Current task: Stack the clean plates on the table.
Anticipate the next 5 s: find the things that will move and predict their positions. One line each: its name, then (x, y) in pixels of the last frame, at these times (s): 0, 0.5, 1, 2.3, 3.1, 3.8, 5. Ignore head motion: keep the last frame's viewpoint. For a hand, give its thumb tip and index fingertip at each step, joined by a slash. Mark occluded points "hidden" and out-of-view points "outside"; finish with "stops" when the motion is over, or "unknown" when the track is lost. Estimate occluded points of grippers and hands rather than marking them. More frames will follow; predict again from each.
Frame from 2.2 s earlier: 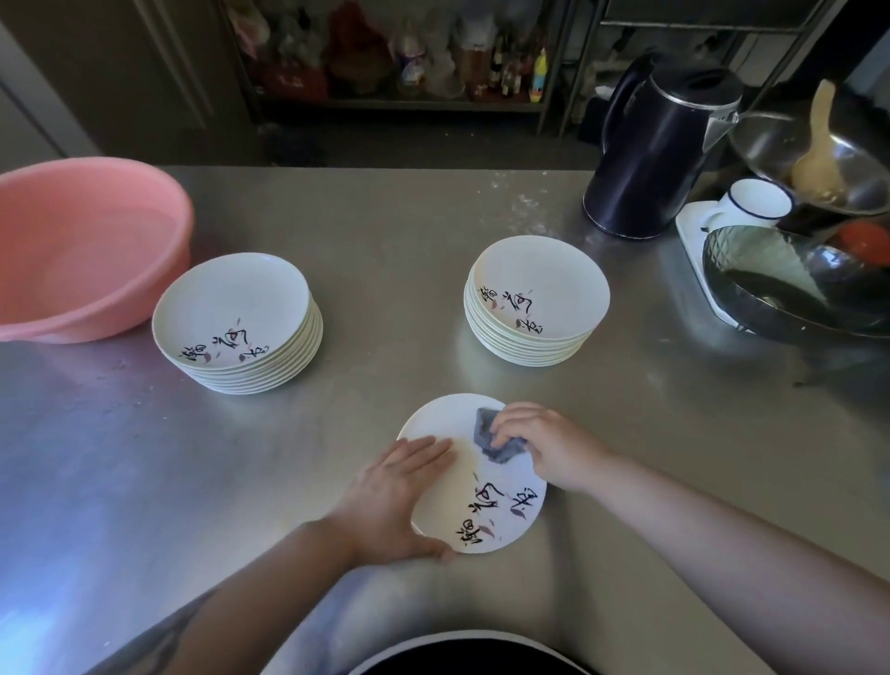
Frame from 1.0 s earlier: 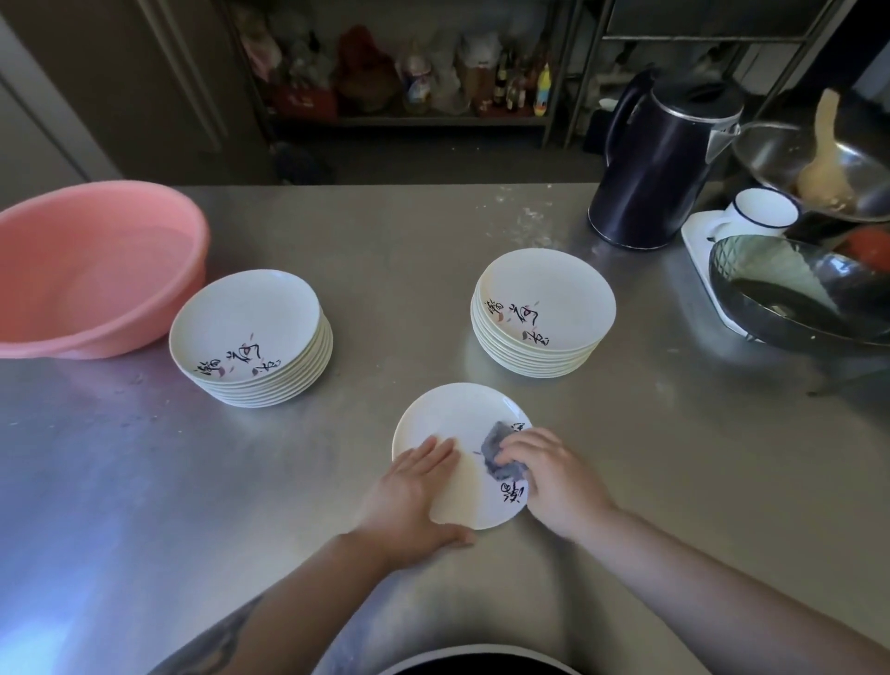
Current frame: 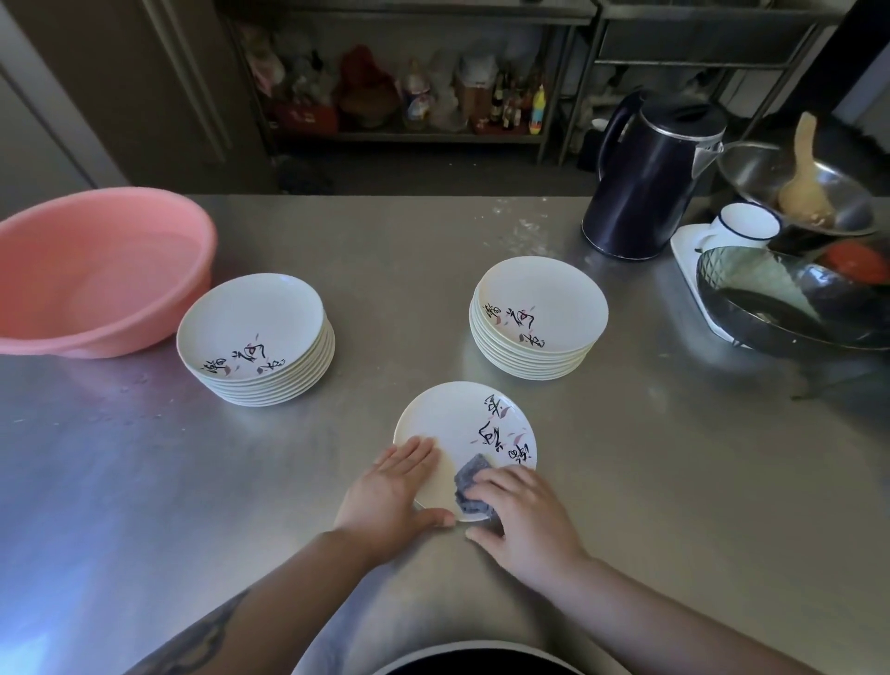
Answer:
white plate with black calligraphy: (466, 451) (461, 449) (441, 375) (405, 350) (428, 375) (388, 275) (391, 209)
gray cleaning cloth: (474, 484) (470, 482) (540, 351) (548, 318) (371, 280) (509, 245) (444, 286)
left hand: (464, 501)/(436, 473) (457, 514)/(433, 442) (403, 395)/(370, 314) (362, 370)/(317, 275) (416, 354)/(392, 272) (341, 273)/(277, 196) (331, 224)/(306, 168)
right hand: (468, 532)/(468, 505) (476, 510)/(476, 509) (499, 361)/(489, 354) (541, 289)/(534, 275) (372, 296)/(354, 289) (512, 244)/(485, 204) (430, 310)/(436, 273)

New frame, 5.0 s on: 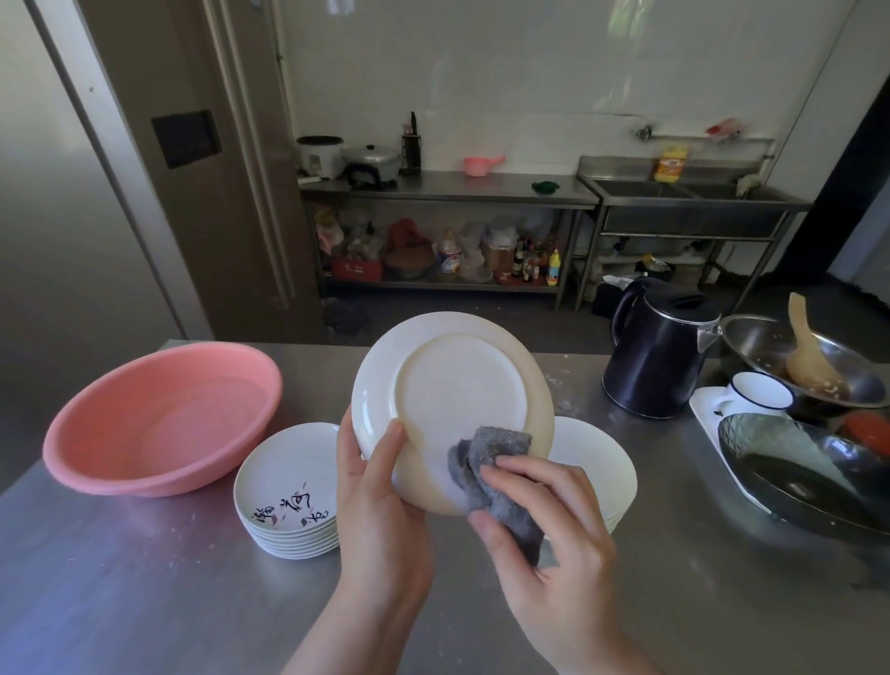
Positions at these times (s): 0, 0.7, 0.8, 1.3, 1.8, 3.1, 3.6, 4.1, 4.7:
white plate with black calligraphy: (453, 413) (468, 466) (472, 469) (462, 461) (467, 504) (471, 492) (463, 503) (444, 557) (447, 511)
gray cleaning cloth: (495, 480) (515, 422) (493, 424) (533, 452) (577, 413) (546, 499) (535, 522) (557, 559) (544, 549)
left hand: (407, 425)/(392, 381) (442, 460)/(427, 402) (444, 463)/(428, 405) (421, 468)/(410, 406) (423, 508)/(432, 442) (491, 492)/(419, 461) (440, 522)/(406, 488) (428, 595)/(386, 557) (451, 569)/(404, 525)
right hand: (483, 501)/(488, 468) (499, 436)/(508, 401) (480, 441)/(482, 403) (526, 469)/(522, 441) (569, 412)/(567, 383) (520, 506)/(524, 505) (510, 544)/(509, 521) (536, 574)/(539, 552) (524, 560)/(527, 539)

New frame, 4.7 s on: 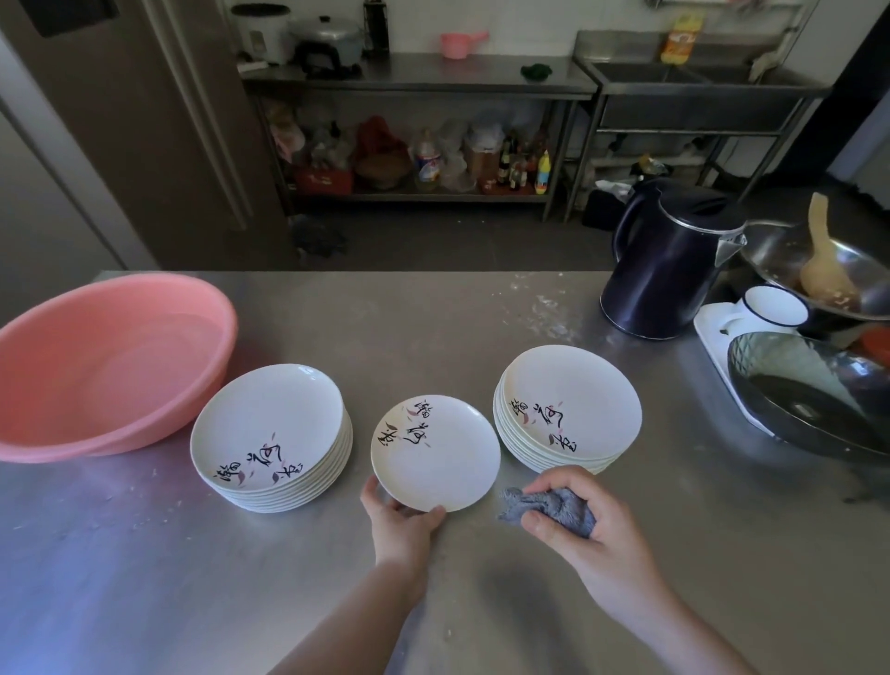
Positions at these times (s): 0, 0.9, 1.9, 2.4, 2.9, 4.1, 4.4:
white plate with black calligraphy: (267, 427) (267, 427) (266, 428) (261, 428) (293, 472) (474, 648) (475, 633)
gray cleaning cloth: (548, 509) (454, 517) (308, 487) (309, 490) (407, 513) (496, 638) (464, 604)
left hand: (441, 512)/(389, 470) (331, 534)/(320, 510) (221, 467)/(198, 480) (210, 471)/(193, 471) (226, 524)/(201, 490) (402, 646)/(397, 614) (401, 647)/(400, 601)
right hand: (525, 522)/(529, 500) (426, 541)/(437, 498) (282, 510)/(291, 469) (286, 513)/(292, 472) (380, 528)/(388, 501) outside/(491, 628) (467, 628)/(455, 586)

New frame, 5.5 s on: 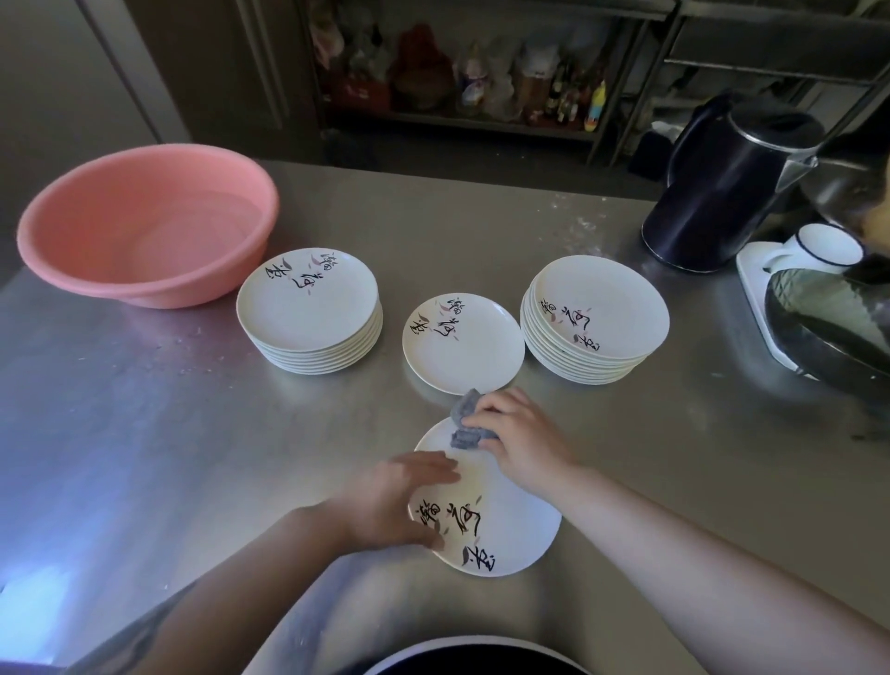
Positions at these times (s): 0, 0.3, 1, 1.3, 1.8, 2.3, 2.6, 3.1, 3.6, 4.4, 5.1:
white plate with black calligraphy: (485, 495) (484, 493) (485, 498) (487, 491) (480, 481) (481, 477) (479, 475) (476, 438) (483, 304) (453, 283) (492, 349)
gray cleaning cloth: (470, 422) (470, 425) (505, 448) (517, 451) (519, 482) (502, 513) (494, 516) (502, 442) (618, 297) (607, 327) (566, 213)
left hand: (442, 540)/(456, 470) (449, 562)/(457, 489) (445, 555)/(468, 467) (460, 550)/(460, 486) (474, 567)/(474, 476) (481, 548)/(468, 481) (481, 554)/(470, 469) (483, 456)/(475, 440) (429, 331)/(387, 222) (419, 315)/(347, 179) (472, 356)/(428, 221)
right hand: (483, 443)/(466, 422) (488, 451)/(470, 435) (527, 454)/(500, 447) (535, 466)/(512, 451) (545, 487)/(513, 484) (486, 570)/(490, 523) (493, 548)/(498, 535) (505, 459)/(506, 455) (568, 282)/(553, 277) (591, 242)/(566, 278) (537, 221)/(547, 183)

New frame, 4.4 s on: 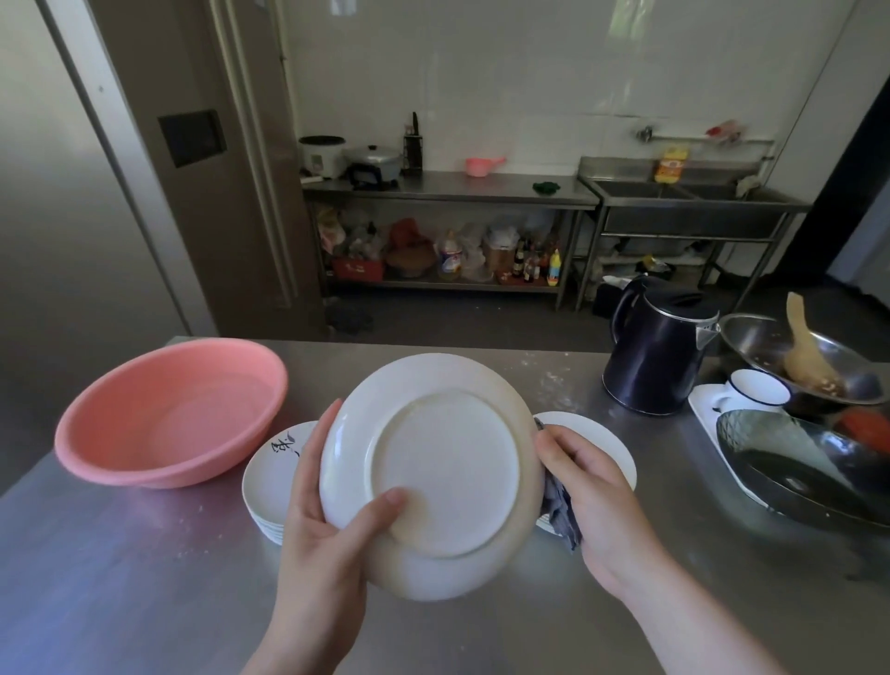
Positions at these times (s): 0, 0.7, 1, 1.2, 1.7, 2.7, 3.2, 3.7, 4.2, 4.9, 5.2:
white plate with black calligraphy: (432, 476) (463, 536) (452, 549) (444, 542) (442, 510) (416, 370) (422, 388) (463, 483) (448, 456) (446, 442) (449, 444)
gray cleaning cloth: (559, 501) (513, 413) (419, 443) (411, 440) (466, 394) (460, 439) (443, 449) (385, 397) (489, 352) (503, 406) (439, 416)
left hand: (406, 510)/(353, 409) (447, 545)/(410, 434) (445, 532)/(414, 436) (430, 528)/(405, 432) (422, 522)/(406, 434) (395, 370)/(406, 372) (380, 386)/(403, 384) (432, 444)/(444, 406) (400, 445)/(411, 390) (401, 434)/(411, 394) (404, 430)/(416, 392)
right hand: (536, 431)/(521, 461) (493, 419)/(495, 394) (401, 472)/(394, 436) (411, 471)/(385, 433) (467, 408)/(444, 383) (439, 459)/(446, 422) (420, 473)/(422, 436) (410, 411)/(383, 402) (493, 363)/(472, 346) (492, 414)/(501, 376) (437, 434)/(424, 399)

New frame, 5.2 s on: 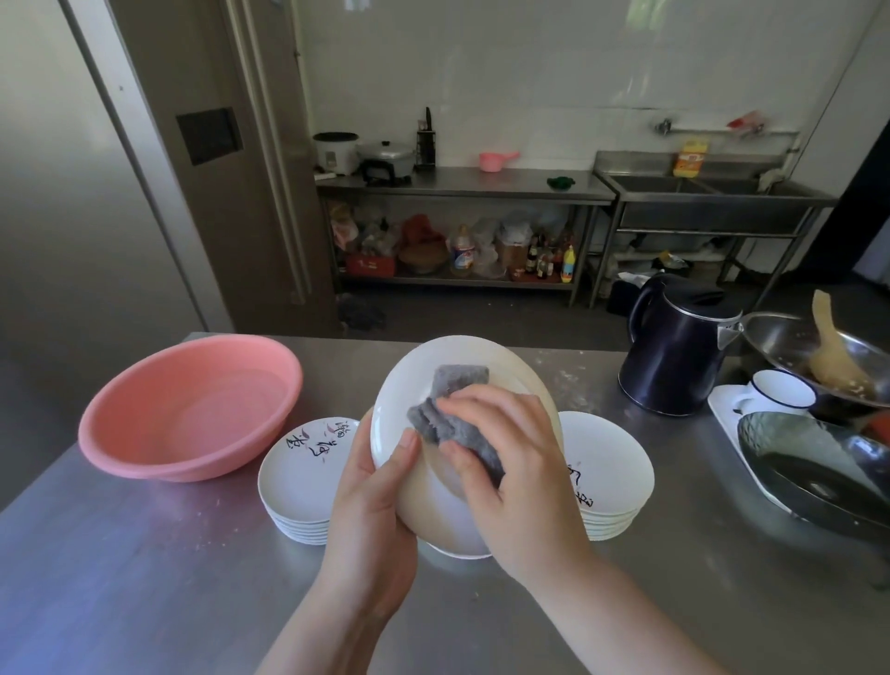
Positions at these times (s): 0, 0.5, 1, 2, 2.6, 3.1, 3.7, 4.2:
white plate with black calligraphy: (466, 445) (471, 436) (453, 483) (465, 469) (461, 475) (461, 492) (453, 469) (458, 482)
gray cleaning cloth: (456, 418) (540, 384) (533, 383) (536, 470) (551, 489) (551, 514) (547, 523) (539, 533)
left hand: (420, 431)/(432, 392) (439, 434)/(437, 374) (418, 474)/(442, 420) (455, 464)/(432, 462) (456, 502)/(407, 454) (460, 536)/(417, 491) (459, 532)/(421, 475) (457, 551)/(419, 496)
right hand: (454, 436)/(441, 400) (536, 399)/(530, 366) (528, 383)/(514, 357) (509, 481)/(512, 463) (523, 515)/(531, 478) (521, 529)/(535, 505) (519, 539)/(530, 512) (511, 547)/(523, 522)

